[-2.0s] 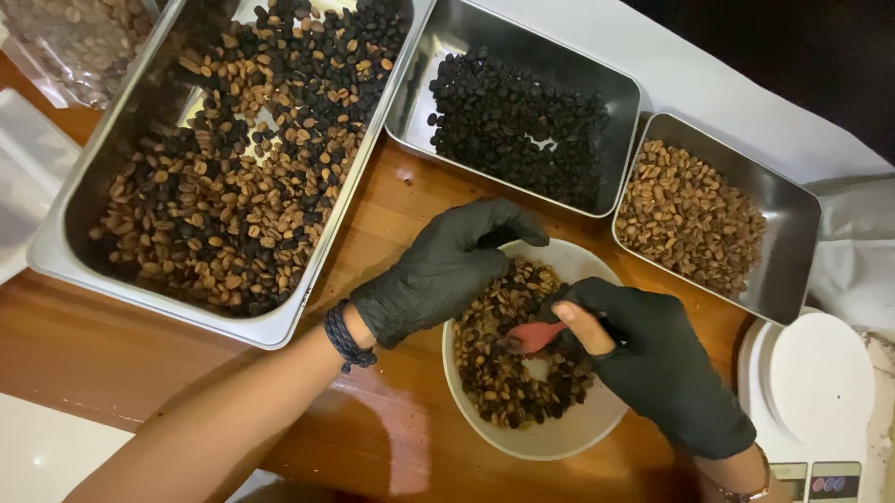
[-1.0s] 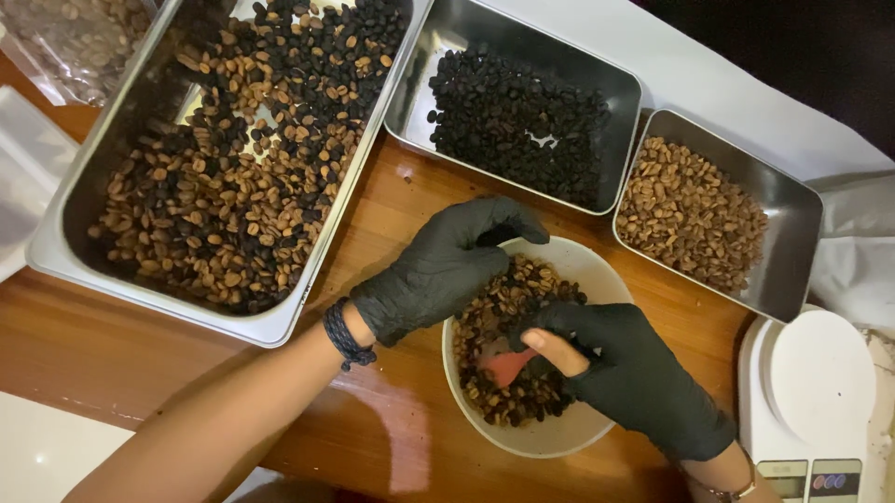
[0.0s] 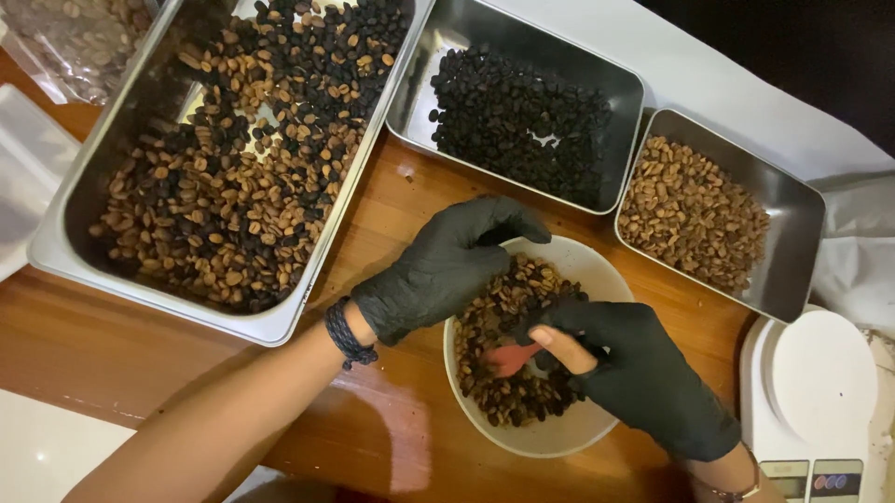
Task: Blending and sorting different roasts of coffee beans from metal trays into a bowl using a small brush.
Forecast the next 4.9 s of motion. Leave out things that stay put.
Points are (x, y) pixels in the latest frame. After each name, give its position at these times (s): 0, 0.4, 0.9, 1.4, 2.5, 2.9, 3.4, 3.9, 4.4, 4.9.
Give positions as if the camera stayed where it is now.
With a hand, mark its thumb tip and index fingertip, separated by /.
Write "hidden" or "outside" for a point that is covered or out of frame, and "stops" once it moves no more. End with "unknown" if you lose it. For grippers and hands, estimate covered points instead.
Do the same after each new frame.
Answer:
small red spoon: (519, 356) (507, 367) (512, 379) (536, 352) (509, 359) (510, 364) (625, 247) (647, 209) (575, 285) (550, 316)
left hand: (499, 258)/(541, 234) (499, 257)/(542, 235) (501, 260)/(542, 236) (502, 261)/(542, 233) (500, 257)/(542, 232) (499, 260)/(541, 234) (503, 259)/(545, 235) (503, 259)/(545, 236) (501, 256)/(538, 209) (501, 264)/(550, 217)
right hand: (535, 330)/(548, 356) (521, 342)/(534, 371) (524, 340)/(538, 369) (557, 312)/(556, 347) (524, 339)/(528, 355) (530, 332)/(526, 351) (681, 234)/(646, 235) (680, 221)/(682, 203) (604, 272)/(589, 267) (564, 300)/(548, 308)

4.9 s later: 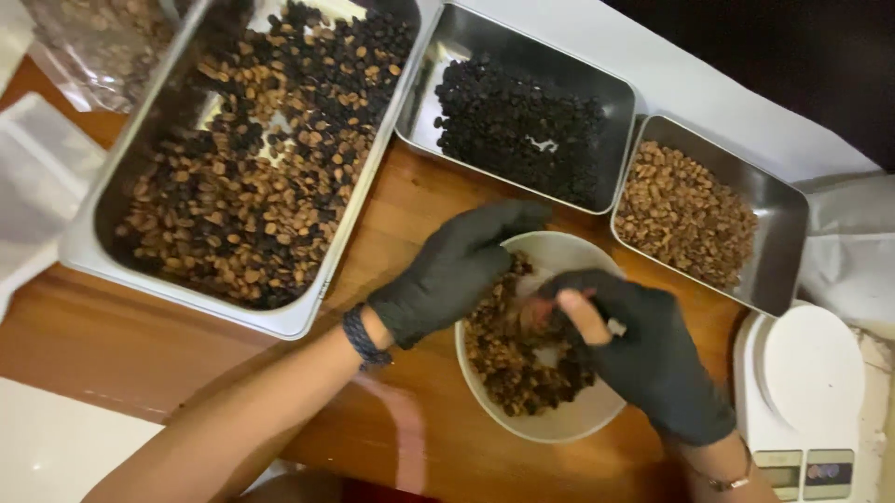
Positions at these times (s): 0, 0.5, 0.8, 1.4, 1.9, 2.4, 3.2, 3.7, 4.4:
small red spoon: (548, 307) (537, 293) (528, 311) (519, 319) (528, 311) (506, 329) (645, 275) (622, 276) (530, 338)
left hand: (501, 259)/(548, 214) (498, 266)/(547, 231) (481, 268)/(529, 225) (476, 267)/(523, 225) stops
right hand: (561, 292)/(546, 301) (562, 276)/(556, 286) (539, 284)/(545, 321) (541, 300)/(534, 316) (557, 293)/(546, 299) (525, 314)/(516, 322) (689, 239)/(668, 257) (676, 256)/(657, 277) (545, 314)/(541, 337)

